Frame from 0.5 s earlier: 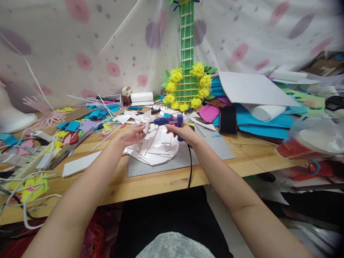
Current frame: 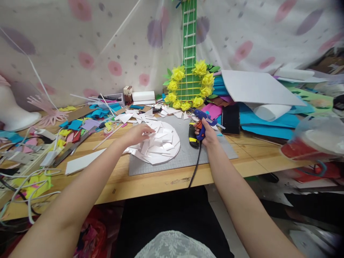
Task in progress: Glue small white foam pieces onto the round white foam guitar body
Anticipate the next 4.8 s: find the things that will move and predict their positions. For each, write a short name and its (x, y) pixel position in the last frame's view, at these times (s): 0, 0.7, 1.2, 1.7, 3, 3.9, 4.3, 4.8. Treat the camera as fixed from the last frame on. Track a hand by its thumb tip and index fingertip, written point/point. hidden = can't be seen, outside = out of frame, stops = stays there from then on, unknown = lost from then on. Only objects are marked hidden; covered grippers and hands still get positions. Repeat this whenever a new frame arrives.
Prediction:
blue hot glue gun: (203, 119) (200, 120) (201, 120) (203, 120) (202, 120) (204, 120) (202, 116) (168, 118)
small white foam piece: (152, 132) (154, 133) (153, 133) (158, 139) hidden hidden hidden hidden
small white foam triangle: hidden hidden hidden hidden hidden (134, 119) (127, 123) (133, 125)
left hand: (149, 136)/(155, 133) (149, 139)/(156, 136) (146, 135)/(154, 135) (150, 139)/(162, 139) (140, 117)/(144, 113) (133, 118)/(134, 119) (125, 125)/(126, 117) (129, 126)/(131, 120)
right hand: (202, 118)/(198, 123) (199, 118)/(196, 124) (199, 119)/(196, 124) (201, 117)/(198, 123) (201, 117)/(198, 123) (201, 117)/(198, 123) (202, 115)/(198, 121) (163, 121)/(164, 127)

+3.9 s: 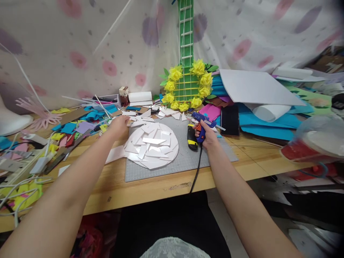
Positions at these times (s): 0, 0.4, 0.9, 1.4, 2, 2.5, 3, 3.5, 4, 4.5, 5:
blue hot glue gun: (202, 122) (201, 118) (165, 120) (151, 127) (155, 113) (156, 122) (153, 121) (158, 115) (158, 119) (172, 117) (184, 124)
small white foam triangle: (131, 121) (123, 126) (129, 128) (133, 128) (144, 130) (134, 125) (133, 128) (136, 127) (134, 128) (131, 125) (114, 141)
left hand: (129, 121)/(131, 121) (121, 128)/(122, 120) (125, 128)/(127, 123) (129, 130)/(132, 126) (141, 130)/(145, 128) (131, 125)/(134, 125) (132, 126)/(134, 127) (133, 129)/(135, 129) (132, 127)/(134, 128) (127, 126)/(128, 126) (112, 144)/(116, 140)
right hand: (200, 119)/(197, 125) (200, 117)/(197, 122) (159, 124)/(161, 130) (147, 132)/(151, 135) (142, 124)/(149, 120) (151, 126)/(156, 131) (148, 127)/(155, 130) (151, 120)/(158, 124) (152, 126)/(160, 128) (167, 115)/(168, 121) (179, 122)/(181, 126)

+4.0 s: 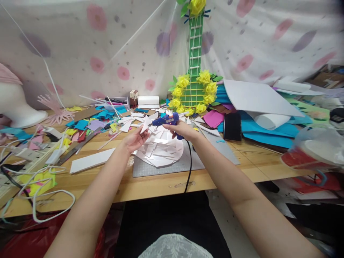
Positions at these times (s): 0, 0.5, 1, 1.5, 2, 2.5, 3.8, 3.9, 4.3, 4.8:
blue hot glue gun: (168, 120) (180, 119) (190, 127) (183, 114) (198, 121) (197, 122) (199, 122) stops
round white foam guitar body with neck: (159, 146) (159, 146) (159, 146) (157, 133) stops
small white foam triangle: (144, 128) (141, 124) (125, 138) (132, 131) (145, 124) (150, 134) hidden hidden hidden hidden
left hand: (143, 126)/(145, 127) (138, 125)/(139, 125) (124, 140)/(127, 137) (131, 133)/(133, 132) (146, 135)/(149, 135) (145, 137)/(148, 135) (128, 131)/(132, 124) (126, 131)/(130, 125) (124, 124)/(125, 125) (132, 130)/(125, 128)
right hand: (162, 126)/(168, 129) (176, 117)/(176, 123) (186, 125)/(187, 128) (178, 112)/(179, 116) (198, 119)/(195, 124) (196, 119)/(193, 124) (200, 119)/(198, 124) stops

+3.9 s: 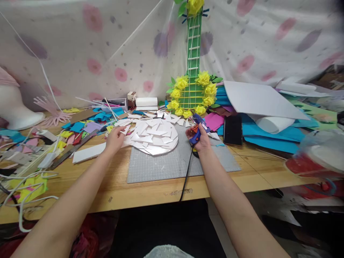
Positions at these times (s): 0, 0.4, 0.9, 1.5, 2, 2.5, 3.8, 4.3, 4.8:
blue hot glue gun: (198, 125) (200, 125) (198, 125) (167, 128) (161, 129) (164, 126) (165, 130) stops
small white foam quadrilateral: (126, 130) (125, 130) (125, 128) (140, 128) (142, 135) (143, 133) (144, 131) stops
left hand: (122, 134)/(126, 128) (120, 126)/(122, 128) (129, 133)/(122, 130) (136, 127)/(142, 128) (139, 129)/(146, 131) stops
right hand: (199, 122)/(197, 127) (201, 122)/(198, 125) (198, 122)/(196, 126) (160, 133)/(164, 136) (155, 133)/(160, 138) (157, 129)/(165, 136) (159, 135)/(164, 138) stops

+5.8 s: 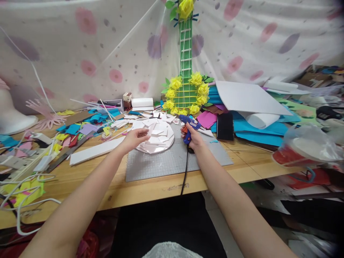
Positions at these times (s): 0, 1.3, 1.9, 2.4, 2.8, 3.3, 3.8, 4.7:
small white foam quadrilateral: (147, 134) (157, 140) (156, 142) hidden hidden hidden hidden hidden
left hand: (151, 137)/(150, 132) (160, 144)/(156, 138) (154, 140)/(160, 134) (155, 145)/(159, 138) (156, 146)/(158, 137) (157, 152)/(161, 143) (158, 150)/(165, 144) (163, 148)/(165, 135)

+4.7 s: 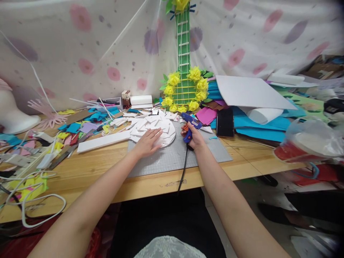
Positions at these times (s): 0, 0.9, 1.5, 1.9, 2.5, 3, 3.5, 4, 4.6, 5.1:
blue hot glue gun: (190, 123) (189, 123) (189, 123) (189, 123) (190, 121) (168, 125) (163, 125) (166, 118) (166, 124) (165, 123)
small white foam wedge: hidden hidden hidden hidden (131, 116) (143, 122) (143, 122) (144, 127) stops
left hand: (161, 145)/(163, 132) (164, 138)/(165, 129) (164, 136)/(163, 125) (131, 123)/(130, 116) (133, 120)/(133, 119) (140, 124)/(143, 121) (141, 124)/(143, 121) (142, 128)/(146, 126) stops
right hand: (187, 121)/(186, 125) (187, 121)/(186, 126) (187, 122)/(185, 126) (187, 122)/(185, 126) (188, 121)/(186, 125) (162, 129)/(165, 133) (158, 129)/(162, 135) (160, 121)/(166, 128) (161, 128)/(168, 133) (160, 127)/(167, 132)

